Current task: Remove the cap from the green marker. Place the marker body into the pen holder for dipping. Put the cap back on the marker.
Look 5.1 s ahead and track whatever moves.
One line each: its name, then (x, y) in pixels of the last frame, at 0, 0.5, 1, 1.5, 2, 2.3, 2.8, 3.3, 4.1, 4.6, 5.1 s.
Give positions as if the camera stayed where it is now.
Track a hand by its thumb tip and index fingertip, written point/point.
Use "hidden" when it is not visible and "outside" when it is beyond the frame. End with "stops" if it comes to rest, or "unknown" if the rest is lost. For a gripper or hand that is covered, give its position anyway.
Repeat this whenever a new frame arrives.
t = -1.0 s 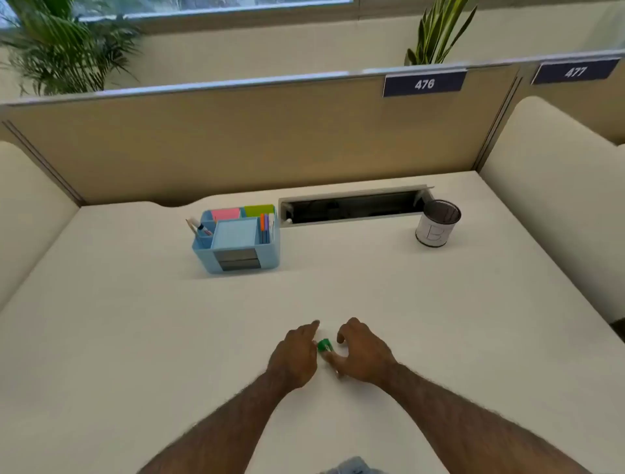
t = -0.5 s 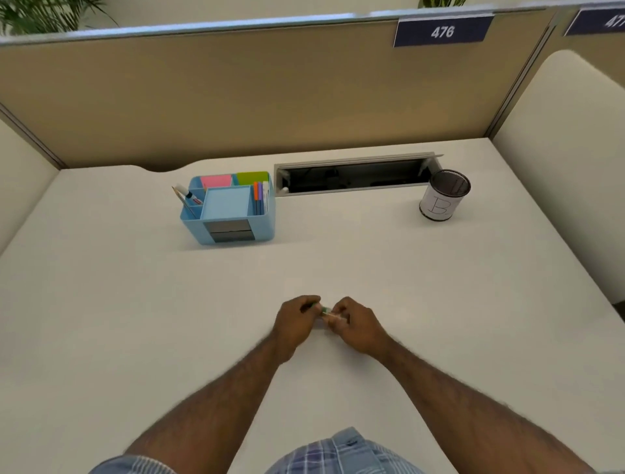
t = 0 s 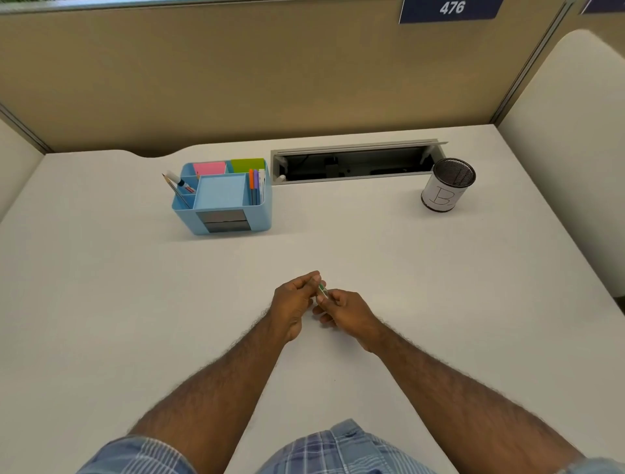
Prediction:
green cap: (320, 288) (322, 284) (325, 280) (312, 261) (311, 250) (310, 250) (310, 251) (312, 251) (313, 252) (315, 255) (319, 257)
clear tube-shaped marker body: (327, 295) (329, 289) (333, 289) (332, 277) (451, 168) (475, 163) (461, 167) (460, 165) (447, 163) (350, 250) (337, 263)
left hand: (318, 279)/(321, 276) (323, 273)/(322, 266) (323, 274)/(323, 272) (311, 252)/(315, 257) (309, 241)/(314, 247) (308, 242)/(314, 248) (309, 242)/(314, 248) (310, 242)/(315, 248) (310, 243)/(315, 249) (314, 248)/(318, 253) (317, 251)/(317, 250)
right hand: (320, 293)/(315, 303) (321, 290)/(315, 296) (326, 291)/(320, 293) (331, 284)/(329, 273) (445, 173)/(472, 159) (466, 167)/(477, 156) (462, 171)/(464, 164) (464, 166)/(471, 160) (444, 161)/(443, 170) (345, 253)/(347, 246) (327, 265)/(330, 256)

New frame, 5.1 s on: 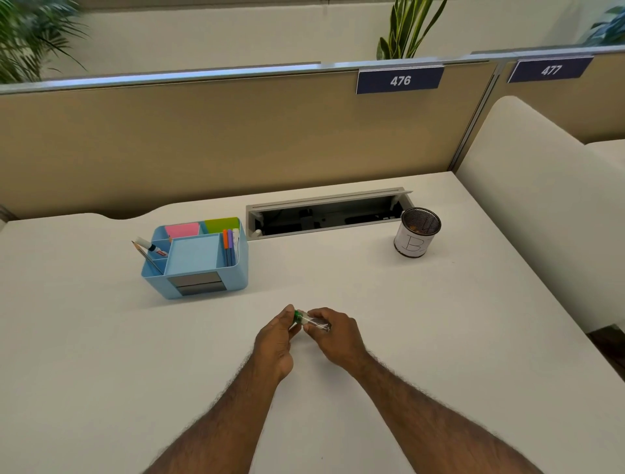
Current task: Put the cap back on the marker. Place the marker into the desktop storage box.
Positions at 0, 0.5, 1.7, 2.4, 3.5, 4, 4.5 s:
green cap: (297, 316) (295, 319) (292, 301) (288, 286) (192, 244) (189, 250) (183, 250)
clear tube-shaped marker body: (315, 322) (313, 326) (302, 309) (293, 295) (207, 245) (204, 249) (199, 250)
left hand: (294, 310)/(295, 308) (292, 313)/(293, 311) (286, 298)/(293, 294) (282, 286)/(289, 279) (214, 289)/(203, 269) (215, 288)/(200, 266) (214, 287)/(199, 264)
right hand: (306, 325)/(308, 314) (301, 329)/(304, 313) (300, 311)/(296, 314) (296, 292)/(283, 300) (203, 249)/(204, 237) (198, 248)/(202, 237) (192, 252)/(203, 232)

